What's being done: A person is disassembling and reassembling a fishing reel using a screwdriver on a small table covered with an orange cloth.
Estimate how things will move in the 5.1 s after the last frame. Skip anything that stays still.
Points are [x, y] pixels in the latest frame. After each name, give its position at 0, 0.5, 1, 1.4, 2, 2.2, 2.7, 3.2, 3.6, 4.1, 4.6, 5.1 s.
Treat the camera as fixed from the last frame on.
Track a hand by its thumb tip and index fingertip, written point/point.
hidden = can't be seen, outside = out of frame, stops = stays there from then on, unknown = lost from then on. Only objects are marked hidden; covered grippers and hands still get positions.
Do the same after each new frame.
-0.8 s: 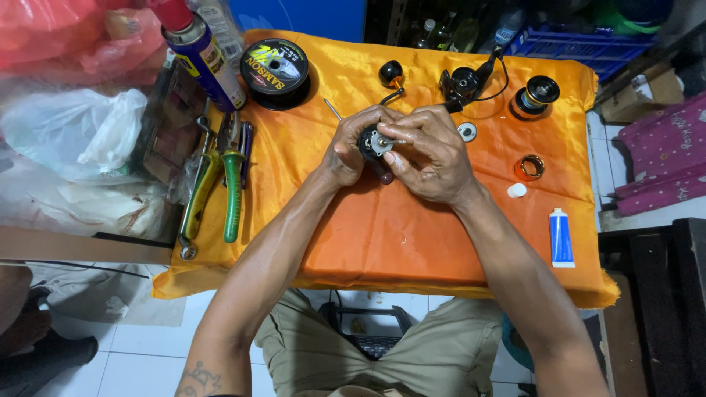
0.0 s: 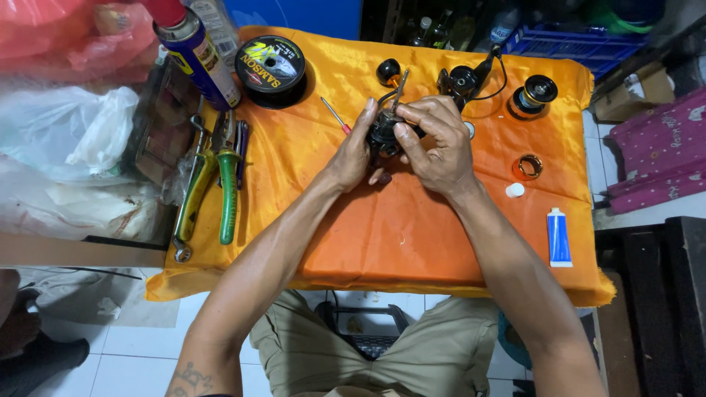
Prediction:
black fishing reel body: [385, 133] [386, 138] [383, 144] [381, 147] [382, 142] [379, 146] [376, 155] [374, 157] [371, 157] [377, 151] [374, 136] [363, 115]
thin silver retainer plate: [394, 115] [393, 110] [388, 117] [386, 121] [390, 126] [388, 136] [383, 149] [383, 157] [385, 158] [396, 152] [441, 129] [398, 118]
left hand: [371, 102]/[413, 116] [380, 108]/[416, 115] [378, 110]/[406, 136] [380, 118]/[399, 145] [375, 117]/[405, 126] [374, 120]/[403, 121] [373, 141]/[402, 143] [374, 131]/[402, 140] [366, 132]/[396, 147] [359, 125]/[398, 145] [354, 100]/[392, 94] [330, 87]/[360, 77]
right hand: [399, 125]/[396, 108] [403, 115]/[401, 104] [390, 126]/[395, 115] [390, 129]/[393, 124] [393, 140]/[397, 131] [391, 144]/[397, 136] [385, 160]/[396, 124] [384, 165]/[393, 124] [382, 166]/[376, 135] [394, 164]/[391, 136] [445, 145]/[444, 113] [411, 116]/[397, 111]

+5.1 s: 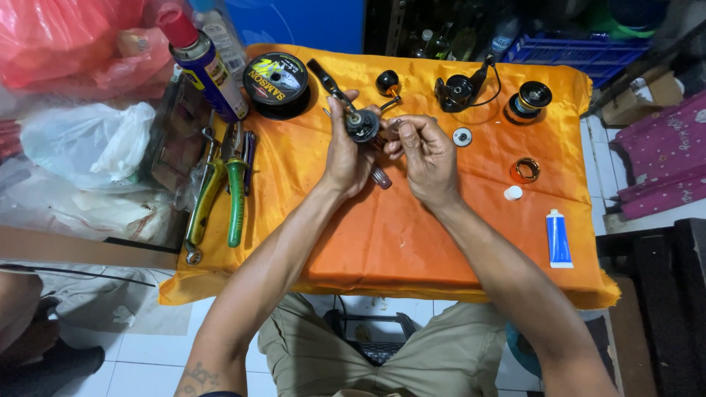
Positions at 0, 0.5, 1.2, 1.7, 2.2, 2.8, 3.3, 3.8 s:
black fishing reel body: [362, 126] [366, 129] [363, 125] [367, 123] [371, 127] [372, 126] [376, 137] [375, 139]
thin silver retainer plate: [394, 128] [396, 126] [396, 126] [396, 128] [418, 112] hidden hidden hidden
left hand: [329, 100]/[358, 90] [338, 104]/[358, 103] [336, 98]/[358, 101] [342, 97]/[361, 101] [357, 107]/[361, 101] [363, 122]/[362, 103] [372, 113]/[382, 118] [378, 122]/[379, 113]
right hand: [406, 125]/[393, 121] [404, 128]/[404, 115] [400, 132]/[402, 110] [390, 137]/[405, 107] [416, 121]/[416, 98] [392, 137]/[389, 117] [401, 127]/[390, 115] [403, 129]/[394, 122]

